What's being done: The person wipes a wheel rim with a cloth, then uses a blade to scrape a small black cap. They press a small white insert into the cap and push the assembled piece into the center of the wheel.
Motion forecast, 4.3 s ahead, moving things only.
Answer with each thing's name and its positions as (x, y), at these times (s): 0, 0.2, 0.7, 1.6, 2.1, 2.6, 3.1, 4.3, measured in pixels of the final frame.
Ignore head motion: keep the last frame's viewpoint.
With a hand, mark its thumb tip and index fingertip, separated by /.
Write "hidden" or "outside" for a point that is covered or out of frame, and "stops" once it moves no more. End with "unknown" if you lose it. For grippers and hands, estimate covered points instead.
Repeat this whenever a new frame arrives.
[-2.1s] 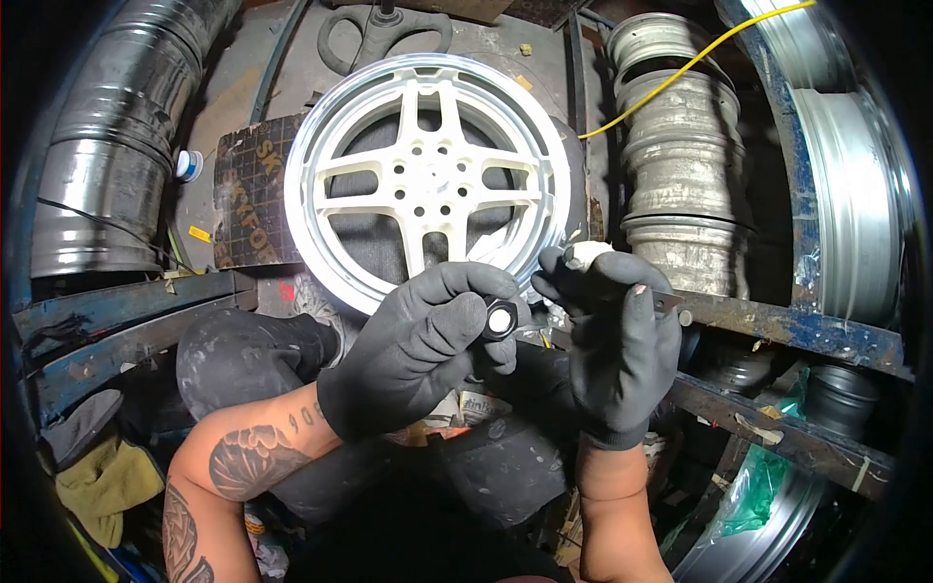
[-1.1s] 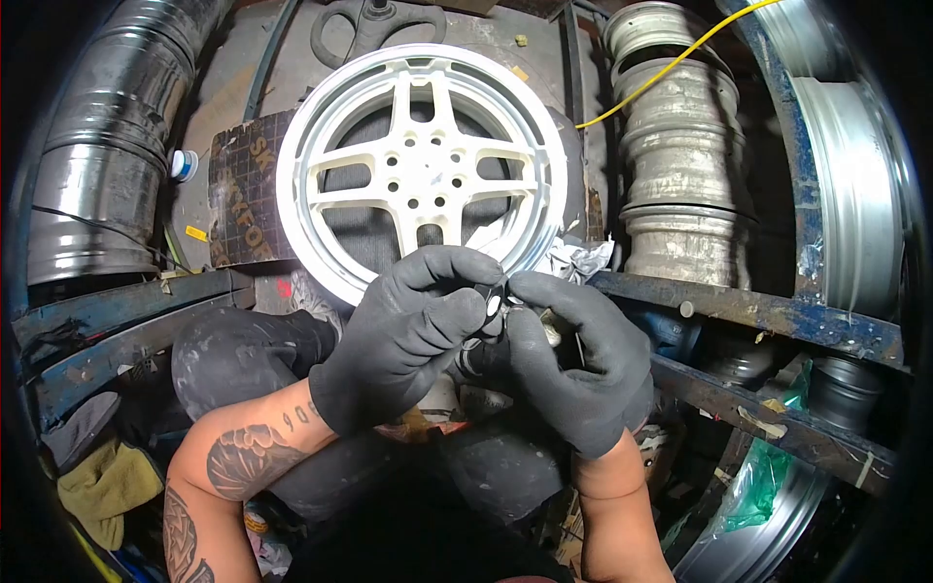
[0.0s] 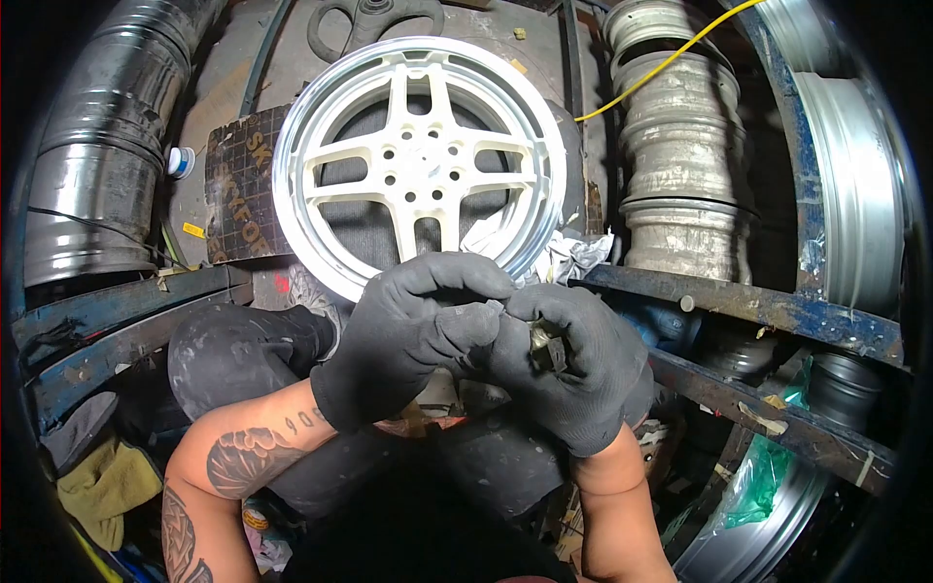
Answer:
small black cap: (493, 306) (495, 309) (499, 317) (498, 308) (496, 304) (480, 300) (462, 307) (482, 301)
small round white sticker insert: (497, 306) (498, 307) (499, 317) (495, 317) (493, 313) (478, 305) (463, 307) (486, 302)
thin metal blade: (557, 354) (555, 355) (553, 361) hidden hidden (567, 384) (553, 381) (548, 363)
left hand: (492, 324)/(505, 290) (492, 322)/(507, 291) (484, 312)/(506, 289) (479, 304)/(499, 288) (476, 303)/(503, 286) (478, 299)/(511, 284) (425, 238)/(499, 297) (466, 291)/(510, 297)
right hand: (497, 341)/(515, 303) (497, 342)/(515, 304) (495, 349)/(511, 306) (503, 357)/(508, 327) (501, 362)/(506, 326) (505, 349)/(515, 300) (498, 338)/(495, 277) (478, 338)/(495, 265)

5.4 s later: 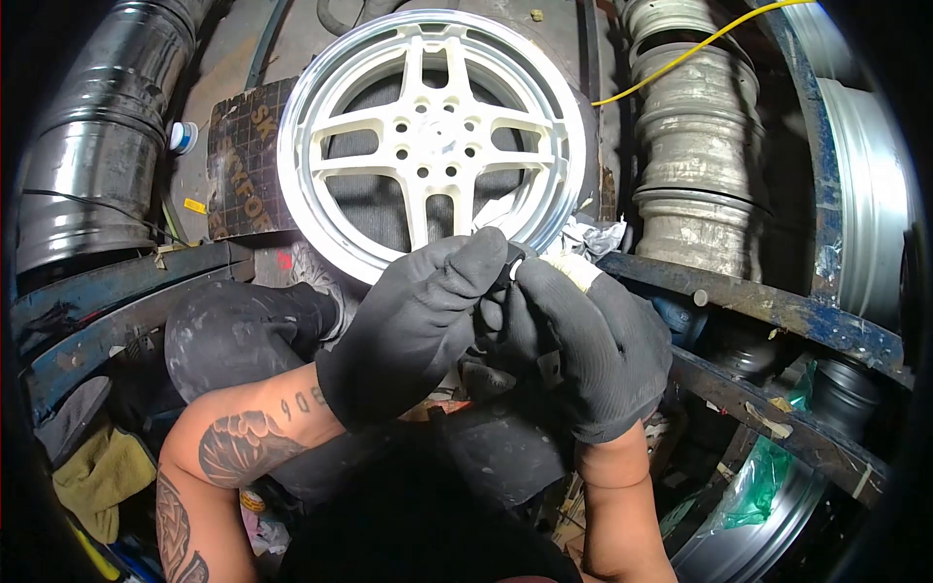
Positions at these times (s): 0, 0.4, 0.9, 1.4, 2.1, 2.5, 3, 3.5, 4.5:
small black cap: (509, 267) (510, 269) (512, 271) (512, 270) (512, 272) (512, 272) (512, 272) (508, 268) (469, 176)
small round white sticker insert: (515, 270) (517, 272) (518, 274) (518, 272) (519, 272) (523, 274) (526, 274) (540, 274) hidden
thin metal blade: hidden hidden (562, 344) (564, 340) (560, 350) (591, 341) (602, 339) (619, 336) hidden
left hand: (489, 237)/(538, 298) (504, 239)/(535, 303) (499, 245)/(531, 300) (507, 268)/(536, 290) (499, 240)/(542, 290) (492, 231)/(536, 303) (501, 259)/(527, 304) (484, 225)/(533, 283) (435, 134)/(484, 176)
right hand: (545, 326)/(536, 260) (537, 325)/(533, 262) (527, 313)/(538, 263) (526, 317)/(541, 262) (521, 305)/(547, 262) (519, 305)/(544, 260) (532, 299)/(549, 263) (553, 293)/(562, 266) (521, 352)/(521, 328)

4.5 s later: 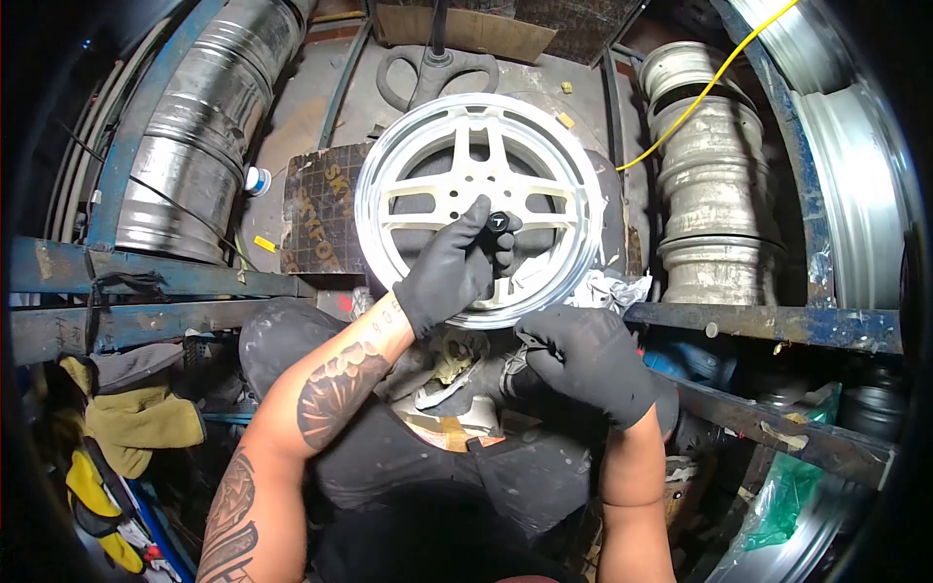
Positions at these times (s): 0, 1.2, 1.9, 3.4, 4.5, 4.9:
small black cap: (499, 223) (483, 216) (509, 236) (491, 194) (508, 219) (511, 222)
small round white sticker insert: hidden hidden hidden (571, 213) (546, 220) (537, 226)
left hand: (475, 194)/(509, 223) (469, 198)/(486, 219) (497, 215)/(516, 242) (464, 174)/(510, 196) (477, 190)/(528, 212) (481, 193)/(529, 216)
right hand: (535, 348)/(536, 332) (680, 236)/(664, 233) (615, 235)/(617, 232) (575, 206)/(561, 176) (556, 220)/(556, 205) (552, 225)/(552, 204)

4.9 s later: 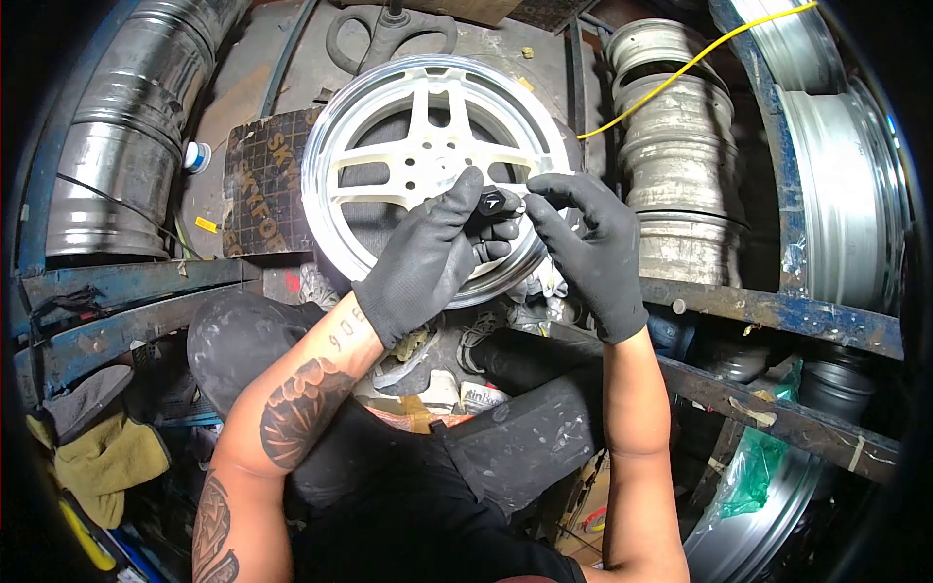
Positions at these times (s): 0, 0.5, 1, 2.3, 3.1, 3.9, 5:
left hand: (460, 169)/(512, 196) (461, 173)/(508, 191) (458, 174)/(509, 182) (455, 176)/(517, 201) (455, 175)/(513, 197) (453, 178)/(510, 195) (445, 176)/(499, 179)
right hand: (539, 206)/(539, 183) (547, 204)/(547, 185) (535, 229)/(537, 180) (531, 228)/(532, 197) (531, 227)/(530, 199) (529, 227)/(528, 201) (519, 238)/(527, 172)

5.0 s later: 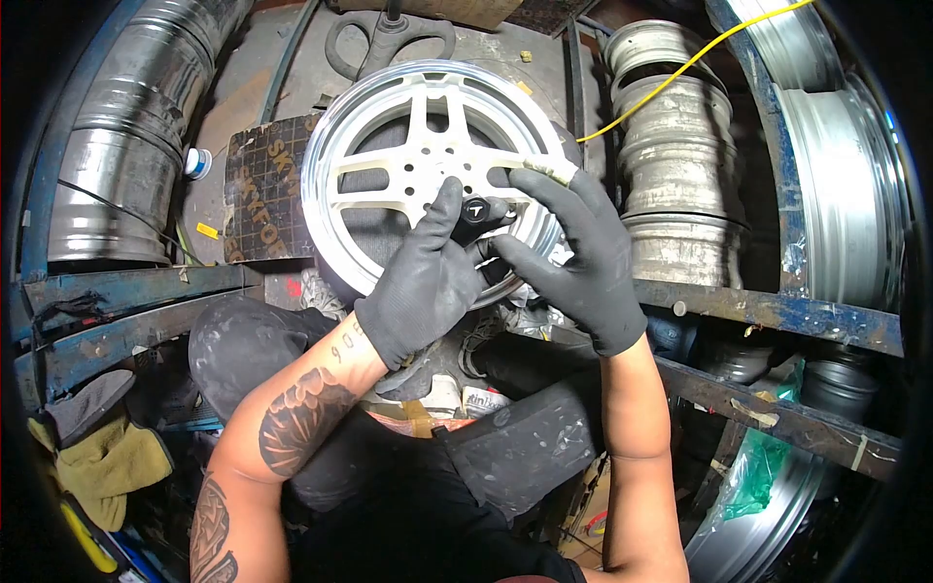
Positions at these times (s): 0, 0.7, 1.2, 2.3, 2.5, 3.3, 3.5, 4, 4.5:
small black cap: (475, 210) (469, 219) (450, 170) (444, 167) (444, 168) (545, 104) (558, 115) (487, 156) (469, 166)
small round white sticker insert: (510, 214) hidden hidden hidden hidden hidden hidden (513, 277) (496, 261)
left hand: (442, 182)/(496, 184) (446, 200)/(488, 198) (524, 335)/(506, 362) (517, 367)/(487, 379) (503, 385)/(472, 387) (487, 376)/(465, 376) (500, 370)/(476, 371) (488, 254)/(505, 275) (483, 251)/(494, 244)
right hand: (517, 243)/(524, 177) (480, 234)/(479, 197) (456, 175)/(462, 151) (444, 176)/(450, 158) (449, 174)/(454, 155) (544, 113)/(552, 100) (550, 124)/(558, 113) (485, 170)/(491, 149) (468, 179)/(476, 160)

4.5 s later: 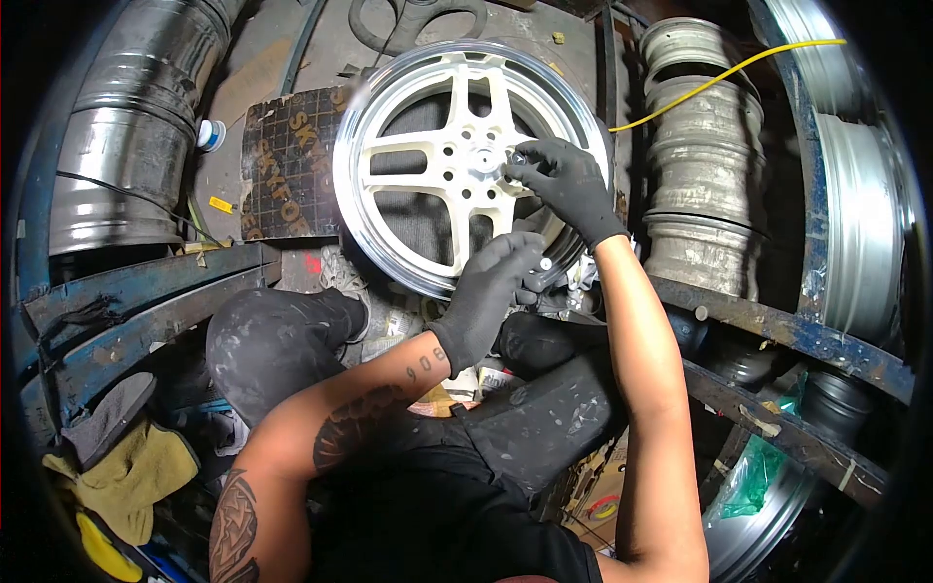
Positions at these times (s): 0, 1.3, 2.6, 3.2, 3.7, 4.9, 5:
small black cap: (518, 159) (550, 147) (542, 157) (541, 160) stops
small round white sticker insert: (545, 264) hidden (572, 293) (559, 266) (557, 265) stops
left hand: (536, 254)/(542, 245) (571, 333)/(574, 325) (570, 306)/(568, 279) (564, 277)/(565, 278) (560, 276)/(563, 267) (565, 289)/(562, 263) (565, 291)/(563, 263)
right hand: (516, 172)/(524, 153) (546, 158)/(552, 141) (540, 171)/(545, 149) (539, 173)/(543, 155) stops

